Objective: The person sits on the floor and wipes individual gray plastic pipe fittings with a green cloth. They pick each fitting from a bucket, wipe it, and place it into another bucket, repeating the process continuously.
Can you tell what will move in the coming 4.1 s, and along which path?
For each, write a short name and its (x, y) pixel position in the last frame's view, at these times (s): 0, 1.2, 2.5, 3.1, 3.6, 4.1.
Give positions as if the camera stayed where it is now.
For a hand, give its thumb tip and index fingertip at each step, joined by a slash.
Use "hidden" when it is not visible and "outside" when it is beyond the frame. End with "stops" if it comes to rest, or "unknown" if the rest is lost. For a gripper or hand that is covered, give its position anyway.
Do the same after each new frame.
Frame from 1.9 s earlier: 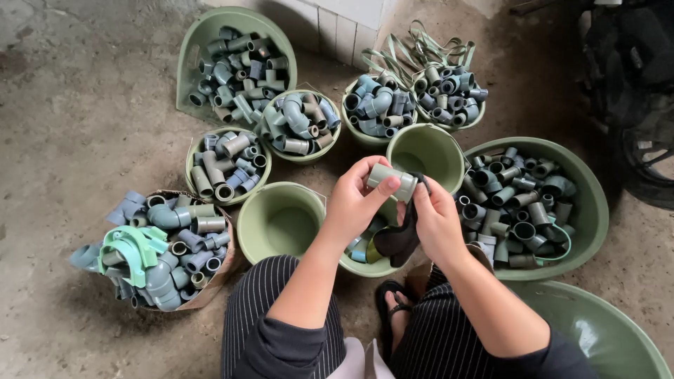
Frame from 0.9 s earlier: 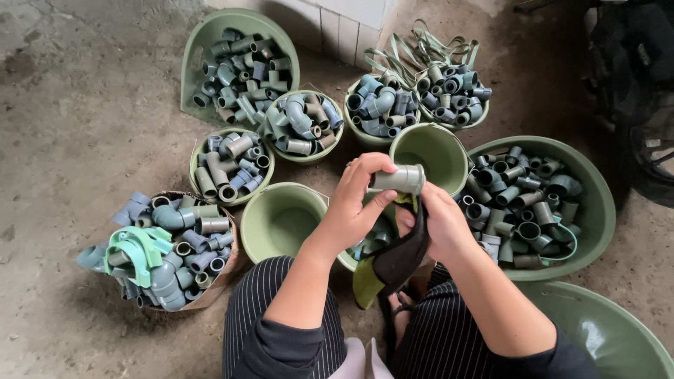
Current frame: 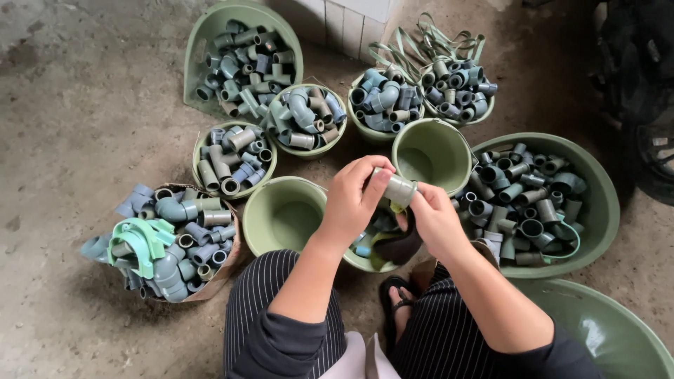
green and black cloth: (396, 240) (401, 243) (422, 199) (457, 188) (424, 225) (415, 230)
gray-green pipe adapter: (393, 186) (365, 169) (408, 205) (439, 190) (422, 191) (407, 187)
left hand: (388, 169)/(393, 173) (352, 152)/(381, 141) (397, 177)/(395, 149) (432, 213)/(414, 188) (417, 195)/(405, 186) (393, 173)/(396, 179)
right hand: (408, 192)/(396, 203) (429, 174)/(417, 174) (433, 161)/(407, 183) (501, 176)/(445, 185) (462, 163)/(428, 189) (422, 177)/(426, 200)

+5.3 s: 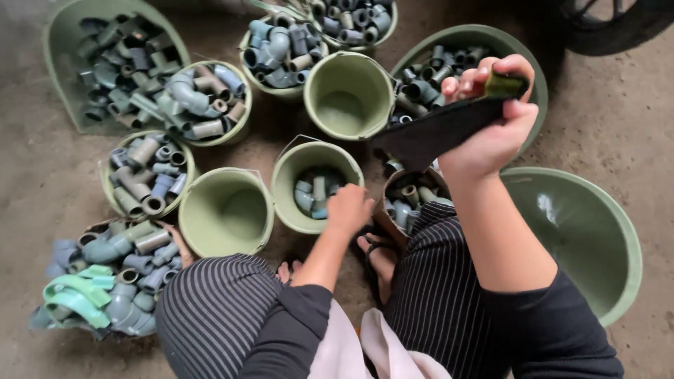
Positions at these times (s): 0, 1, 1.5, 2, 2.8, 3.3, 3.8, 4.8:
green and black cloth: (442, 126) (382, 139) (369, 152) (305, 162) (277, 177) (286, 179) (285, 198) (298, 200)
blue-gray pipe adapter: hidden hidden (301, 149) (289, 147) (276, 151) (288, 164) (281, 170) (275, 173)
left hand: (372, 201)/(366, 193) (386, 197)/(393, 184) (291, 155)/(292, 148) (292, 160)/(294, 151) (266, 149)/(256, 149) (269, 142)/(264, 158) (239, 144)/(251, 163) (216, 146)/(246, 166)
right hand: (503, 104)/(500, 73) (378, 121)/(362, 96) (373, 126)/(354, 141) (293, 111)/(261, 106) (279, 125)/(253, 131) (270, 134)/(257, 135) (277, 137)/(266, 139) (277, 142)/(273, 142)

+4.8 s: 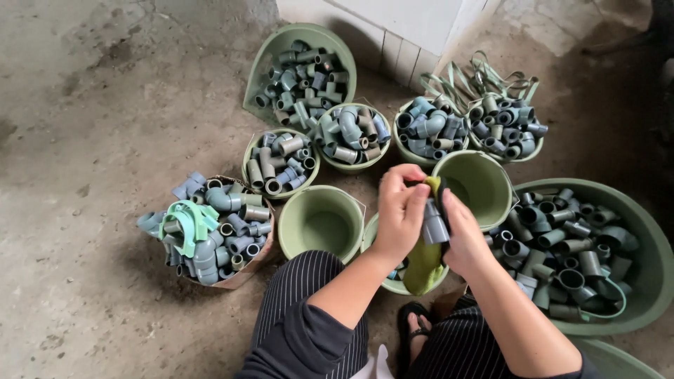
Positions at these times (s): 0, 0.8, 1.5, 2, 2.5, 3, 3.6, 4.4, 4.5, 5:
green and black cloth: (425, 253) (425, 254) (421, 250) (421, 252) (405, 263) (414, 256) (422, 245) (431, 218) (445, 226) (494, 210)
blue-gray pipe adapter: (433, 223) (432, 217) (438, 223) (436, 222) (426, 226) (427, 231) (430, 229) (449, 230) (455, 228) (486, 230)
left hand: (424, 184)/(425, 207) (427, 191)/(421, 205) (436, 196)/(423, 216) (438, 196)/(420, 222) (431, 190)/(420, 216) (438, 196)/(427, 215) (426, 194)/(431, 195) (417, 196)/(412, 183) (435, 198)/(428, 210) (470, 230)/(480, 216)
right hand: (438, 200)/(430, 197) (441, 201)/(416, 204) (453, 198)/(416, 208) (447, 196)/(430, 209) (441, 198)/(434, 224) (449, 198)/(432, 208) (447, 221)/(441, 186) (502, 195)/(462, 201) (503, 194)/(475, 206) (558, 210)/(517, 215)

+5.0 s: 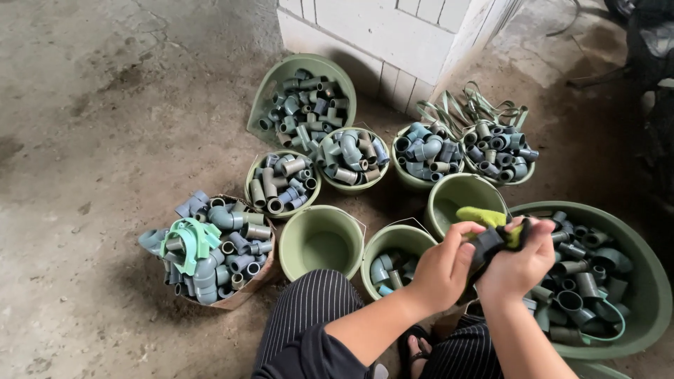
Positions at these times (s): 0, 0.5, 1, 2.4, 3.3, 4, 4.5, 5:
green and black cloth: (493, 226) (424, 286) (454, 236) (454, 219) (403, 278) (423, 289) (435, 274) (437, 277)
blue-gray pipe adapter: (485, 245) (438, 249) hidden (482, 228) (412, 226) (445, 233) (443, 232) (430, 239)
left hand: (470, 245)/(480, 233) (439, 213)/(448, 247) (459, 237)/(444, 244) (479, 244)/(471, 219) (397, 189)/(432, 220) (435, 209)/(446, 212) (426, 205)/(441, 206) (430, 208)/(444, 234)
right hand: (552, 226)/(514, 232) (432, 292)/(431, 274) (495, 200)/(457, 213) (525, 206)/(492, 218) (426, 272)/(422, 244) (460, 248)/(454, 200) (457, 251)/(444, 203) (464, 239)/(460, 218)

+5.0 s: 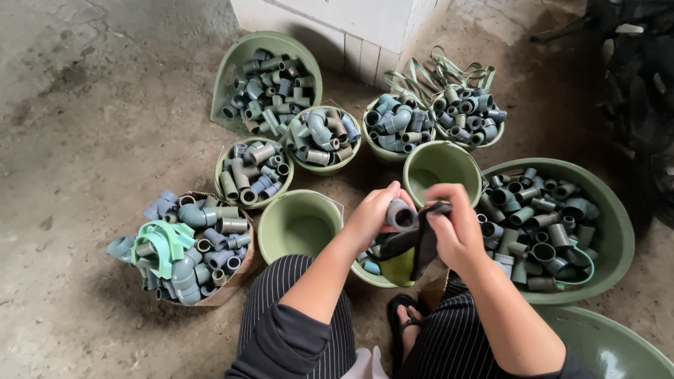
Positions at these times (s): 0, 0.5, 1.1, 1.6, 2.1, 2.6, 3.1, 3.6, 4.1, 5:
green and black cloth: (411, 251) (408, 223) (391, 253) (408, 257) (413, 239) (480, 202) (480, 210) (499, 207) (501, 213) (475, 207)
blue-gray pipe adapter: (401, 214) (402, 240) (393, 215) (405, 220) (415, 210) (399, 220) hidden hidden hidden hidden
left hand: (398, 182)/(414, 207) (400, 193)/(412, 217) (384, 191)/(396, 198) (384, 196)/(392, 199) (402, 192)/(406, 194) (398, 224)/(391, 220) (431, 266)/(420, 249) (458, 302)/(460, 297) (465, 307)/(465, 297) (452, 176)/(451, 169)
right hand: (434, 210)/(428, 190) (404, 216)/(410, 189) (388, 239)/(387, 193) (411, 204)/(385, 230) (433, 184)/(419, 191) (513, 173)/(505, 175) (512, 186)/(502, 182) (549, 186)/(526, 188) (536, 185)/(516, 186) (497, 198)/(473, 181)

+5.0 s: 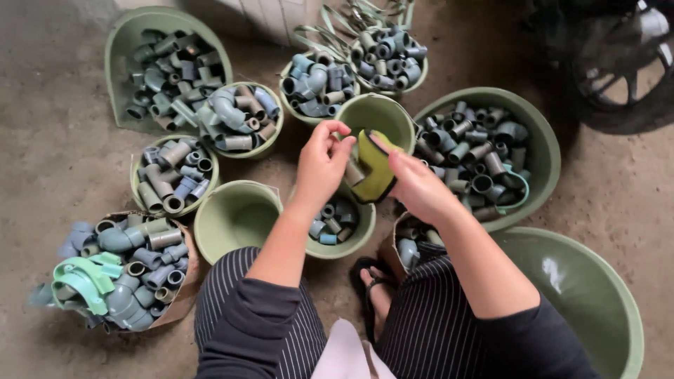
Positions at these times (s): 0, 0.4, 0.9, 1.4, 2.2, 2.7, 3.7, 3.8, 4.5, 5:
green and black cloth: (375, 168) (314, 206) (288, 212) (300, 221) (317, 195) (340, 196) (319, 214) (312, 213) (316, 204) (303, 180)
gray-beige pipe coupling: (351, 168) (319, 171) (270, 175) (287, 172) (313, 168) (326, 159) (302, 190) (303, 187) (281, 151) hidden
left hand: (349, 139)/(346, 132) (279, 127)/(295, 119) (236, 137)/(254, 129) (269, 144)/(289, 143) (294, 135)/(297, 127) (340, 161)/(318, 139) (293, 161)/(297, 184) (293, 156)/(300, 181) (250, 128)/(277, 135) (285, 142)/(291, 163)
right hand: (392, 154)/(370, 140) (328, 163)/(317, 150) (291, 152)/(273, 157) (296, 159)/(285, 153) (320, 129)/(312, 155) (343, 134)/(337, 161) (309, 197)/(308, 190) (317, 201)/(311, 179) (326, 154)/(327, 153) (296, 178)/(301, 145)

